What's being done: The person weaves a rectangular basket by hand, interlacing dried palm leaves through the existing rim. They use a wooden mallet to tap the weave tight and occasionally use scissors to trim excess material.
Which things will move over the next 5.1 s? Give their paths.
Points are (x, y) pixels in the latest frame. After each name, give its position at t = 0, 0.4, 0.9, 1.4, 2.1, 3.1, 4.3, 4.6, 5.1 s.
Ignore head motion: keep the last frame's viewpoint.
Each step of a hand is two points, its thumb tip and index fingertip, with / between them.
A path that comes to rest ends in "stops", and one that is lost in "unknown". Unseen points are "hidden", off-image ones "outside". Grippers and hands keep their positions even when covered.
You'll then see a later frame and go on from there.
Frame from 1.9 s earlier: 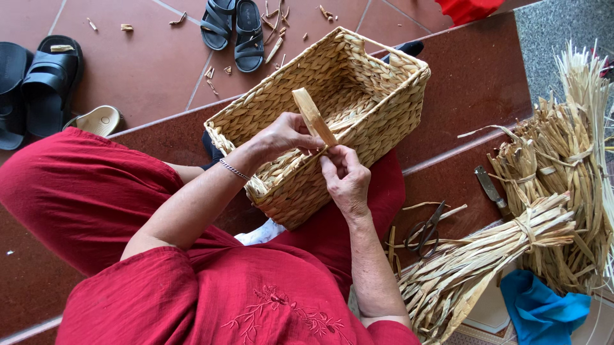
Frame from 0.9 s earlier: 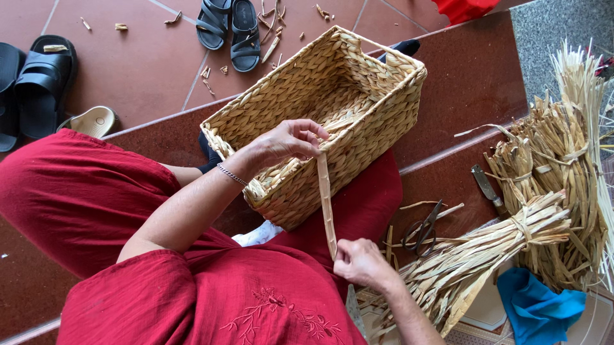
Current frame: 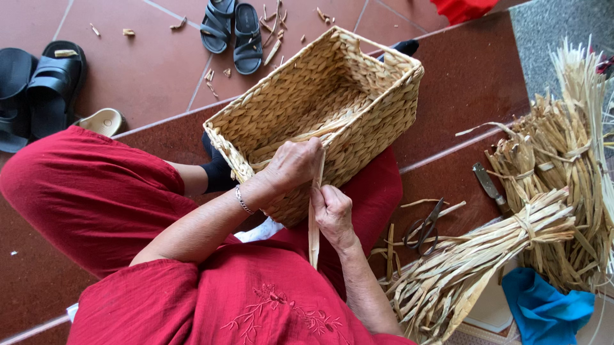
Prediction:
rectangular woven basket: (319, 123) (318, 122) (317, 121) (318, 122) (318, 122) (319, 121) (319, 121) (315, 123) (334, 100)
dried palm leaf strip: (316, 203) (303, 204) (272, 111) (278, 117) (300, 126) (315, 180) (306, 205) (304, 199) (324, 173)
left hand: (321, 152)/(313, 148) (314, 154)/(311, 148) (285, 111)/(286, 109) (276, 109)/(270, 101) (309, 147)/(310, 137) (315, 149)/(317, 145) (314, 157)/(303, 159) (310, 147)/(302, 146) (328, 108)/(319, 114)
right hand: (313, 188)/(321, 200) (305, 184)/(310, 194) (319, 153)/(325, 132) (315, 160)/(329, 132) (318, 161)/(334, 141) (323, 213)/(328, 215) (305, 197)/(314, 209) (349, 170)/(356, 158) (355, 141)/(373, 132)

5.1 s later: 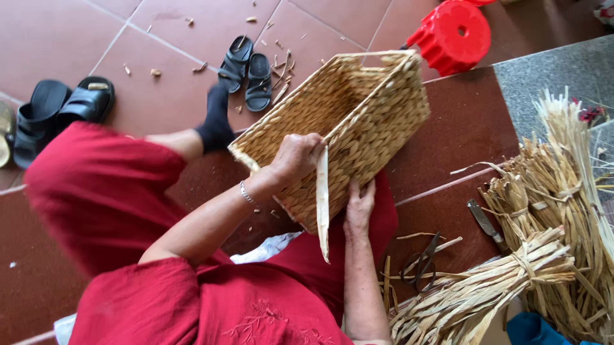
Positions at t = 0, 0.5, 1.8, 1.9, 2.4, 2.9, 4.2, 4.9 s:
rectangular woven basket: (334, 134) (347, 135) stops
dried palm leaf strip: (322, 201) (309, 203) (336, 201) (327, 200) (289, 142) (290, 147) (305, 149) (307, 149)
left hand: (327, 141)/(319, 146) (314, 142)/(313, 151) (315, 172)/(317, 144) (323, 182)/(315, 143) (287, 129)/(283, 120) (276, 144)/(268, 140) (308, 157)/(310, 156) (314, 164)/(318, 159)
right hand: (353, 172)/(370, 166) (348, 179)/(372, 167) (336, 193)/(333, 206) (330, 188)/(330, 204) (326, 161)/(329, 133) (325, 167)/(329, 134) (335, 175)/(320, 164) (335, 175)/(322, 167)

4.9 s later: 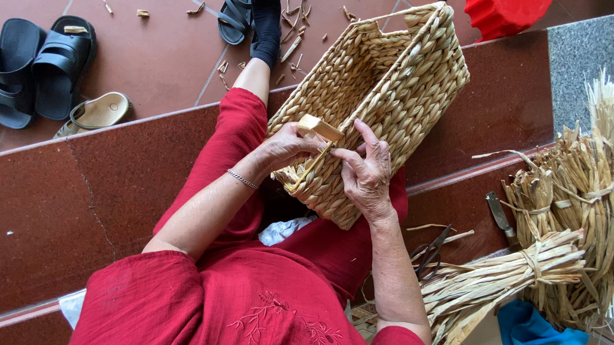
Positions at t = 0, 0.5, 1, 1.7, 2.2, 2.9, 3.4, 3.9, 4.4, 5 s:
dried palm leaf strip: (319, 127) (320, 126) (325, 130) (356, 191) (343, 194) (329, 194) (315, 173) (308, 161) (293, 123) (299, 130)
left hand: (326, 144)/(330, 138) (323, 141)/(327, 132) (325, 132)/(329, 133) (324, 150)/(326, 141) (334, 145)/(316, 142) (327, 146)/(323, 147) (320, 159)/(327, 141) (316, 164)/(319, 142) (292, 115)/(264, 85) (284, 125)/(284, 116)
right hand: (348, 160)/(335, 152) (327, 155)/(339, 148) (337, 156)/(342, 159) (388, 229)/(392, 234) (338, 178)/(337, 188) (328, 192)/(335, 206) (341, 170)/(332, 182) (326, 138)/(323, 130) (321, 140)/(324, 131) (325, 153)/(326, 132)

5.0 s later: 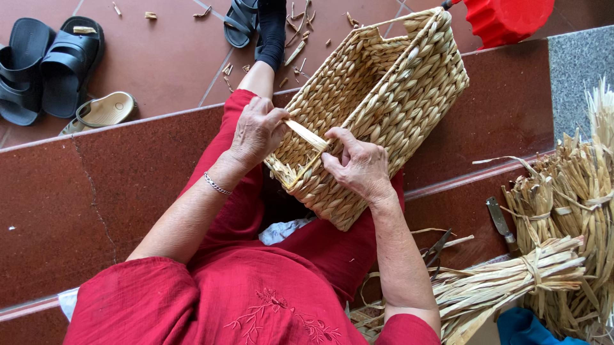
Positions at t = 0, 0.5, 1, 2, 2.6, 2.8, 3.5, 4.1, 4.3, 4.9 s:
dried palm leaf strip: (301, 132) (307, 137) (307, 142) (312, 142) (336, 185) (329, 191) (324, 195) (324, 192) (296, 147) (295, 139)
left hand: (286, 127)/(286, 118) (306, 136)/(314, 139) (315, 153)/(316, 139) (315, 145)/(322, 144) (318, 161)/(322, 143) (317, 160)/(320, 149) (320, 162)/(315, 159) (312, 176)/(314, 161) (311, 156)/(313, 155) (292, 142)/(274, 103)
right hand: (326, 155)/(328, 134) (323, 163)/(328, 132) (325, 164)/(330, 129) (323, 162)/(330, 165) (355, 210)/(360, 213) (346, 223)/(350, 223) (323, 198)/(328, 211) (327, 188)/(328, 203) (324, 159)/(317, 161) (316, 151)/(321, 148)

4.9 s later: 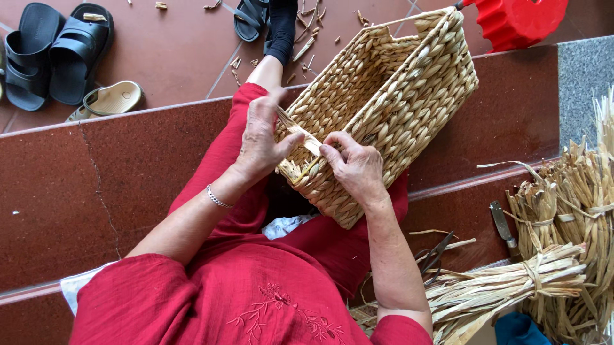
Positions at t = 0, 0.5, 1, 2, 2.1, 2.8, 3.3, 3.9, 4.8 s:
dried palm leaf strip: (301, 134) (313, 147) (312, 147) (316, 150) (316, 150) (322, 162) (328, 187) (322, 177) (325, 186)
left hand: (299, 137)/(282, 98) (306, 146)/(306, 139) (310, 154)/(318, 140) (313, 157)/(324, 147) (313, 157)/(326, 144) (316, 158)/(322, 151) (316, 170)/(318, 149) (314, 165)/(318, 145) (316, 176)/(317, 165)
right hand: (322, 147)/(327, 145) (326, 150)/(327, 139) (323, 166)/(329, 136) (325, 171)/(341, 139) (324, 168)/(339, 153) (333, 178)/(338, 179) (341, 209)/(345, 209) (323, 183)/(328, 187) (328, 200)/(327, 213)

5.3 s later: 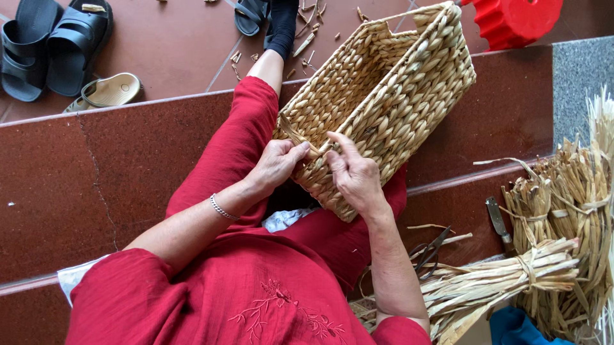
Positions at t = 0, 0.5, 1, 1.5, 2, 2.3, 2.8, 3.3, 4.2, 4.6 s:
dried palm leaf strip: (298, 138) (303, 140) (310, 151) (313, 152) (315, 156) (315, 155) (315, 154) (317, 173) (319, 182) (313, 182)
left hand: (307, 144)/(313, 156) (298, 145)/(298, 129) (300, 152)/(303, 146) (307, 157)/(310, 149) (311, 167)/(315, 156) (311, 167)/(321, 158) (313, 165)/(324, 150) (311, 162)/(319, 155) (314, 172)/(306, 174) (310, 172)/(306, 170)
right hand: (330, 151)/(329, 139) (315, 149)/(322, 147) (313, 173)/(326, 136) (316, 174)/(330, 136) (320, 174)/(333, 158) (319, 175)/(325, 168) (317, 172)/(321, 173) (324, 181)/(328, 180) (320, 186)/(323, 199) (312, 189)/(317, 198)

